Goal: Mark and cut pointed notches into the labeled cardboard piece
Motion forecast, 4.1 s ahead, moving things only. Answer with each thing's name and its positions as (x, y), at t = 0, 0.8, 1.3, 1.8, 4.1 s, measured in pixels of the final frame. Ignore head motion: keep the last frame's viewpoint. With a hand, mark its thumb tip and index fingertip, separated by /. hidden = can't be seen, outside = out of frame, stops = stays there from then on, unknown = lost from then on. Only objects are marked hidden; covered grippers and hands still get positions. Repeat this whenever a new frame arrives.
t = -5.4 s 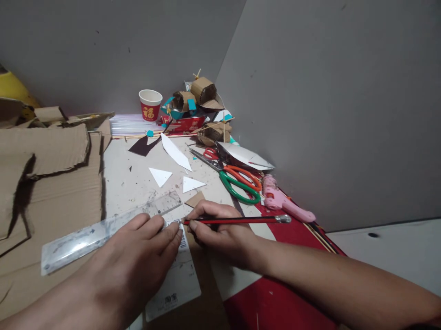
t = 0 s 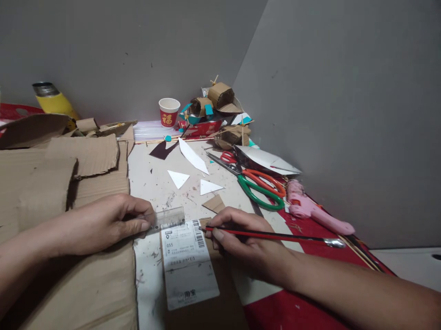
red and black pencil: (271, 236) (270, 236) (270, 236) (270, 236) (240, 230)
left hand: (155, 226)/(138, 236) (152, 227)/(151, 238) (150, 229)/(158, 231) (149, 230)/(160, 233) unknown
right hand: (214, 231)/(208, 231) (212, 230)/(207, 232) (211, 230)/(206, 232) (210, 231)/(207, 232) (191, 233)/(190, 236)

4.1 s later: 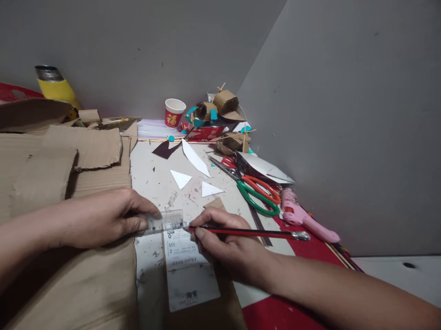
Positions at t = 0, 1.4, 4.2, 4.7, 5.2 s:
red and black pencil: (245, 232) (244, 233) (240, 228) (240, 226) (267, 239)
right hand: (196, 233)/(194, 236) (196, 235)/(192, 237) (194, 232)/(192, 237) (193, 234)/(195, 237) (211, 222)/(202, 227)

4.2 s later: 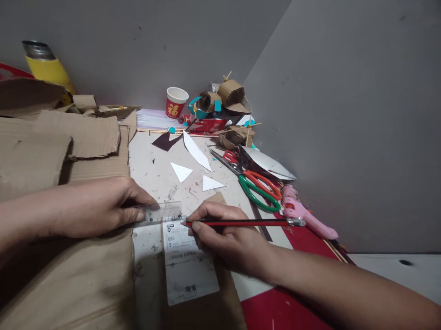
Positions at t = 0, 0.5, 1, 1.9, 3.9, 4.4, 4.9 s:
clear plastic ruler: hidden hidden (156, 201) hidden (193, 240) (192, 241) (191, 243)
red and black pencil: (243, 223) (242, 221) (273, 235) (376, 254) (278, 264) (325, 265) (346, 275)
right hand: (194, 227)/(192, 231) (193, 228)/(195, 231) (214, 216)/(204, 221) (279, 241)/(271, 246) (231, 236)/(232, 230) (267, 216)/(257, 206) (274, 214)/(257, 201)

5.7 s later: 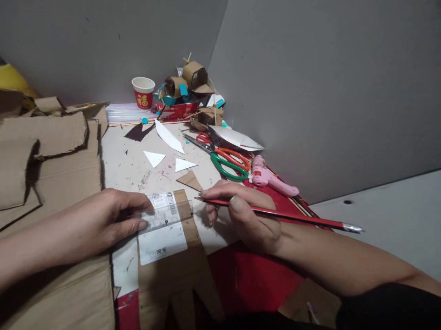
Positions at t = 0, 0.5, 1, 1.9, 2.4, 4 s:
red and black pencil: (276, 213) (271, 213) (253, 245) (238, 241) (232, 247) (228, 239)
right hand: (227, 201)/(201, 197) (225, 202)/(201, 199) (196, 239)/(182, 237) (183, 234)/(177, 237) (181, 239)/(174, 238) (178, 234)/(173, 236)

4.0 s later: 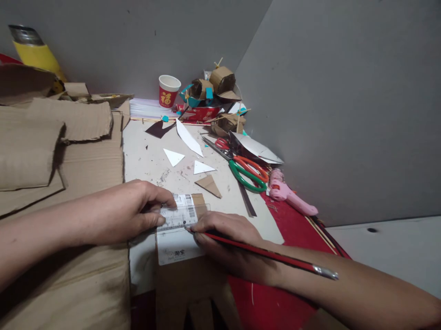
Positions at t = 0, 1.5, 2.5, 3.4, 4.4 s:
clear plastic ruler: (171, 218) hidden (180, 220) (178, 217) (175, 217)
red and black pencil: (258, 250) (255, 237) (326, 210) (303, 202) (289, 219)
right hand: (200, 237)/(195, 238) (199, 232)/(193, 236) (260, 210)/(253, 218) (241, 205)/(239, 207) (229, 219)/(226, 220)

